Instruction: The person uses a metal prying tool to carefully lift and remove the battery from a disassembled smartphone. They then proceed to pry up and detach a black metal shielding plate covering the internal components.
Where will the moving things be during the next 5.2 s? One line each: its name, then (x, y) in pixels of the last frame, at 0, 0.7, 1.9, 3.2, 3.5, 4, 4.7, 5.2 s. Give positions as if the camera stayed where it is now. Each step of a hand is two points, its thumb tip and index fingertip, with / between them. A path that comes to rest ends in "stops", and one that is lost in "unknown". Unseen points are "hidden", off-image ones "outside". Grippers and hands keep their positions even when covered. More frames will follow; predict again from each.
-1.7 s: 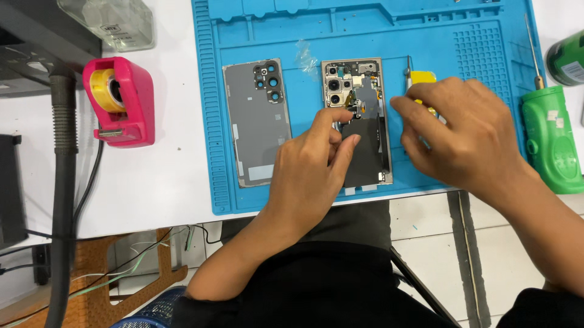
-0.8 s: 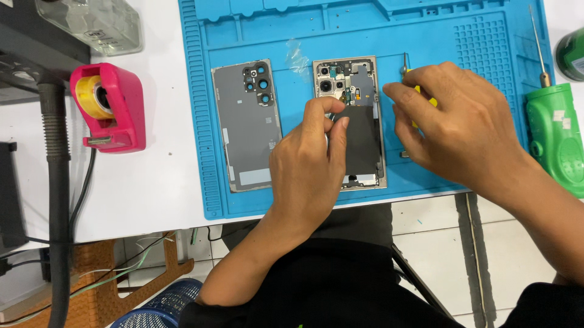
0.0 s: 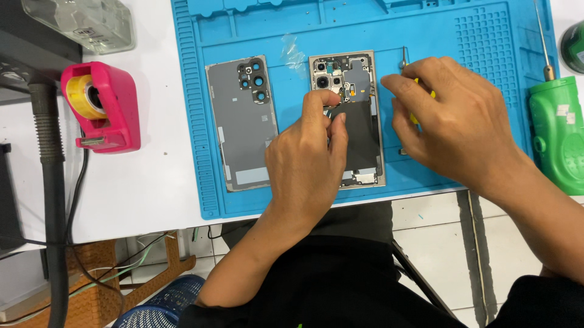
black shielding plate: (360, 120) (362, 77) stops
left hand: (337, 116)/(335, 104) (337, 116)/(331, 103) (339, 115)/(329, 99) (328, 116)/(327, 104) (355, 132)/(363, 105) (361, 128)/(367, 95) (366, 132)/(367, 97) (363, 120)/(367, 89)
right hand: (409, 92)/(391, 82) (390, 101)/(359, 86) (387, 88)/(361, 81) (389, 92)/(356, 85) (420, 78)/(384, 77) (414, 88)/(381, 61) (404, 81)/(376, 64) (386, 83)/(364, 63)

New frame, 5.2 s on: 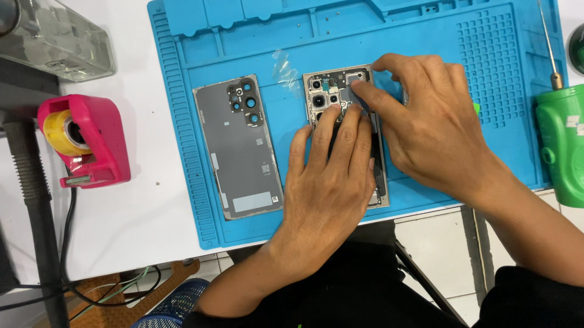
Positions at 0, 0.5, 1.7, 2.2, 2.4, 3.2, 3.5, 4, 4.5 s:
silver precision screwdriver: hidden (408, 116) (384, 20) (354, 26) (356, 24) (385, 206) (385, 218) (380, 221) (388, 228)
left hand: (361, 146)/(363, 114) (367, 156)/(366, 118) (224, 202)/(230, 171) (228, 195)/(229, 169) (230, 194)/(229, 169) (316, 225)/(319, 215) (313, 226)/(315, 224) (289, 226)/(292, 220) (294, 234)/(300, 226)
right hand: (383, 102)/(359, 82) (400, 104)/(429, 113) (377, 27)/(384, 11) (348, 35)/(352, 16) (347, 35)/(351, 16) (398, 194)/(380, 189) (393, 209)/(374, 201) (391, 214)/(372, 199) (393, 226)/(377, 204)

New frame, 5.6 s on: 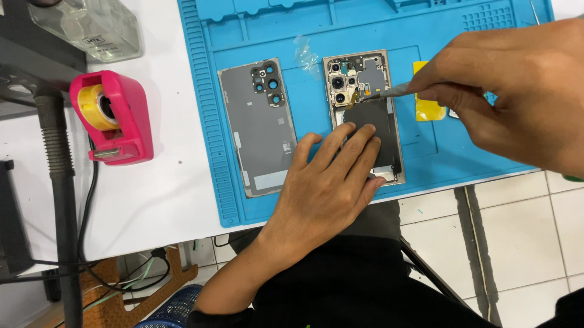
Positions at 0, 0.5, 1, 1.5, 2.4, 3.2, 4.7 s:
silver precision screwdriver: (408, 88) (400, 87) (397, 73) (396, 66) (410, 75) stops

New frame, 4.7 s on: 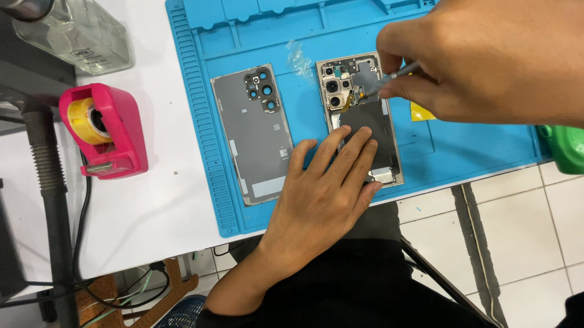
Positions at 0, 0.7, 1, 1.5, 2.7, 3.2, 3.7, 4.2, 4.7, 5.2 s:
silver precision screwdriver: (405, 70) (416, 64) (410, 71) (394, 72) (420, 169) (456, 173) (545, 137) (508, 133) (480, 166) (484, 174)
left hand: (379, 179)/(372, 143) (383, 184)/(371, 143) (381, 180)/(370, 144) (381, 180)/(369, 144) (370, 192)/(377, 168) (368, 202)/(382, 169) (374, 197)/(388, 167) (361, 183)/(367, 154) (387, 183)/(385, 174) (366, 178)/(371, 177)
right hand: (393, 89)/(406, 66) (406, 70)/(388, 64) (406, 75)/(378, 68) (406, 76)/(379, 60) (421, 168)/(388, 149) (429, 175)/(389, 163) (574, 121)/(503, 113) (498, 134)/(528, 86) (484, 171)/(494, 168) (496, 182)/(502, 184)

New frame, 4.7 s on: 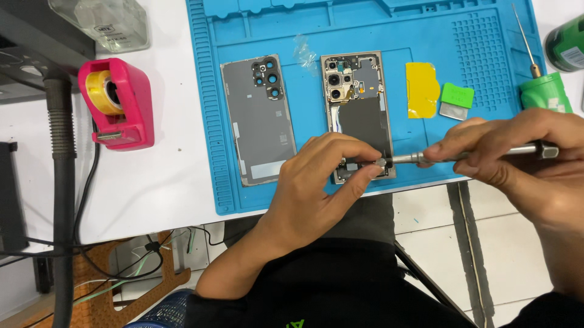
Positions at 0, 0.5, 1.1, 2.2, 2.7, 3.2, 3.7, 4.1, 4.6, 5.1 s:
silver precision screwdriver: (461, 156) (463, 163) (468, 161) (467, 69) (445, 71) (432, 64) (428, 57) (436, 62) (430, 61) (433, 66)
left hand: (375, 167)/(374, 159) (356, 161)/(361, 162) (356, 164)/(355, 166) (378, 124)/(381, 84) (374, 127)/(382, 84) (374, 131)/(383, 86) stops
right hand: (466, 163)/(475, 161) (476, 174)/(481, 175) (484, 172)/(488, 179) (445, 81)/(463, 75) (435, 75)/(436, 69) (418, 76)/(425, 74) (413, 83)/(421, 58) (409, 75)/(445, 70) (413, 85)/(426, 62) (404, 93)/(430, 63)

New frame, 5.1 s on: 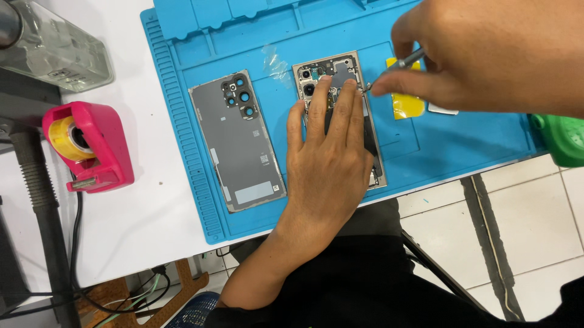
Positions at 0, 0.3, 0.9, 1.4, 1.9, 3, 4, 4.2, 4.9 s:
silver precision screwdriver: (411, 58) (409, 58) (411, 61) (453, 67) (462, 112) (456, 136) (394, 56) (390, 58) (369, 55)
left hand: (354, 140)/(356, 91) (356, 139)/(356, 90) (354, 140)/(357, 92) (367, 135)/(362, 105) (363, 165)/(363, 161) (305, 184)/(306, 178) (346, 167)/(354, 148) stops
right hand: (382, 93)/(408, 55) (385, 91)/(403, 47) (386, 91)/(395, 52) (430, 76)/(437, 73) (430, 105)/(439, 120) (459, 141)/(442, 102) (392, 59)/(390, 59) (392, 60)/(384, 60) (369, 65)/(368, 66)

